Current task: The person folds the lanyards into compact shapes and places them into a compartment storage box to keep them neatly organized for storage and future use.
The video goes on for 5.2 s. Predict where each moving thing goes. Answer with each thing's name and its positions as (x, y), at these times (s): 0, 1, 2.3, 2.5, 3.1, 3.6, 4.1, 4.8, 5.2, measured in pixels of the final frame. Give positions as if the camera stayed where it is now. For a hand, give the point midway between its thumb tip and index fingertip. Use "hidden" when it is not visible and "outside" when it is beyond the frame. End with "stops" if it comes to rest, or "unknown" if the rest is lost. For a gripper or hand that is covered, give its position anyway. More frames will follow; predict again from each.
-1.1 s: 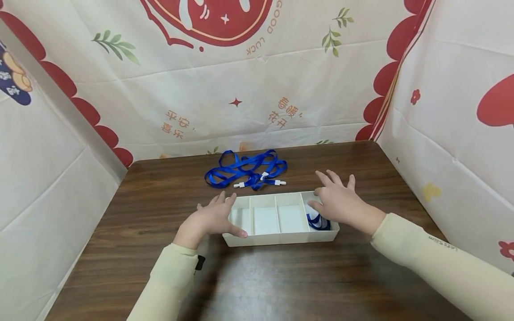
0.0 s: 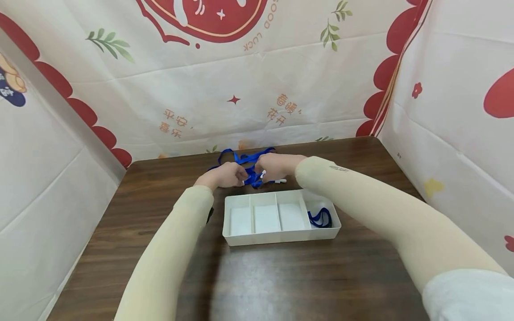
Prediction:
blue lanyard with white clip: (244, 177) (247, 176) (245, 160) (251, 162) (251, 165) (255, 160) (259, 133) (272, 131) (275, 139)
left hand: (253, 181) (252, 180) (247, 136) (250, 137) (248, 138) (250, 137) (274, 146) (283, 160) (286, 166)
right hand: (268, 178) (258, 183) (256, 149) (255, 149) (254, 150) (257, 144) (265, 113) (273, 102) (270, 109)

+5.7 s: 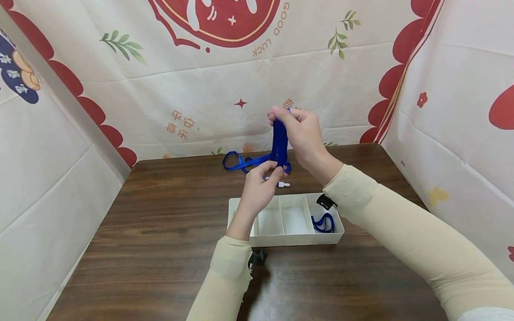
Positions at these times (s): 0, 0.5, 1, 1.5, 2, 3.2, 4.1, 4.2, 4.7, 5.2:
blue lanyard with white clip: (279, 143) (279, 148) (269, 157) (277, 150) (275, 154) (278, 159) (279, 153) stops
left hand: (292, 168) (284, 156) (273, 136) (277, 145) (284, 150) (287, 154) (284, 145) (282, 143) (284, 139) (278, 143)
right hand: (279, 112) (283, 120) (278, 138) (283, 128) (278, 127) (276, 131) (276, 124) stops

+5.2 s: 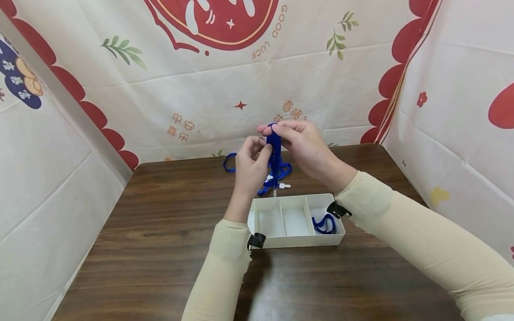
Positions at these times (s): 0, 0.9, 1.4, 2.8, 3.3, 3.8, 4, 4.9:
blue lanyard with white clip: (275, 156) (280, 159) (279, 158) (289, 139) (288, 133) (292, 128) stops
left hand: (277, 145) (284, 152) (286, 157) (294, 169) (290, 168) (286, 161) (291, 166) (294, 164)
right hand: (275, 128) (276, 127) (276, 126) (290, 101) (292, 95) (299, 87) (300, 87) (292, 86)

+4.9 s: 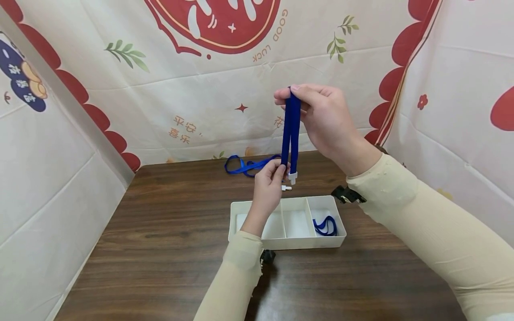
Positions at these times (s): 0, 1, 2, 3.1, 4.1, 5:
blue lanyard with white clip: (292, 132) (295, 130) (299, 142) (267, 142) (271, 144) (270, 154)
left hand: (295, 166) (306, 170) (313, 171) (274, 133) (281, 139) (275, 137)
right hand: (293, 89) (296, 81) (293, 94) (288, 152) (289, 161) (286, 173)

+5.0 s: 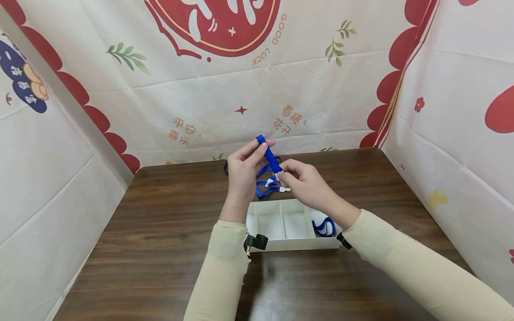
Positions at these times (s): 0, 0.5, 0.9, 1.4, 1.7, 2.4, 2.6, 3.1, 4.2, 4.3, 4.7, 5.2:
left hand: (274, 139) (277, 139) (276, 138) (274, 136) (274, 137) (272, 136) (270, 135) (272, 136) (275, 140) (276, 140) (276, 139) (282, 148)
right hand: (285, 174) (280, 171) (283, 173) (287, 163) (287, 167) (282, 164) (283, 166) (281, 167) (281, 178) stops

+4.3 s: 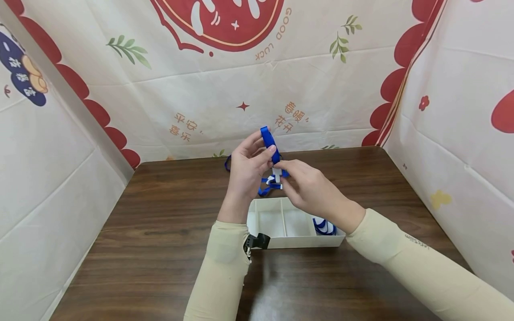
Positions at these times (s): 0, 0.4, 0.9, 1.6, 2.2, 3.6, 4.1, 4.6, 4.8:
blue lanyard with white clip: (271, 148) (272, 148) (275, 154) (283, 156) (289, 163) (294, 169) (297, 196) (302, 226) (301, 226)
left hand: (279, 137) (279, 137) (285, 146) (290, 158) (295, 162) (292, 166) (269, 208) (262, 218) (261, 218)
right hand: (285, 174) (287, 172) (288, 174) (292, 165) (296, 158) (300, 168) (303, 196) (307, 225) (306, 225)

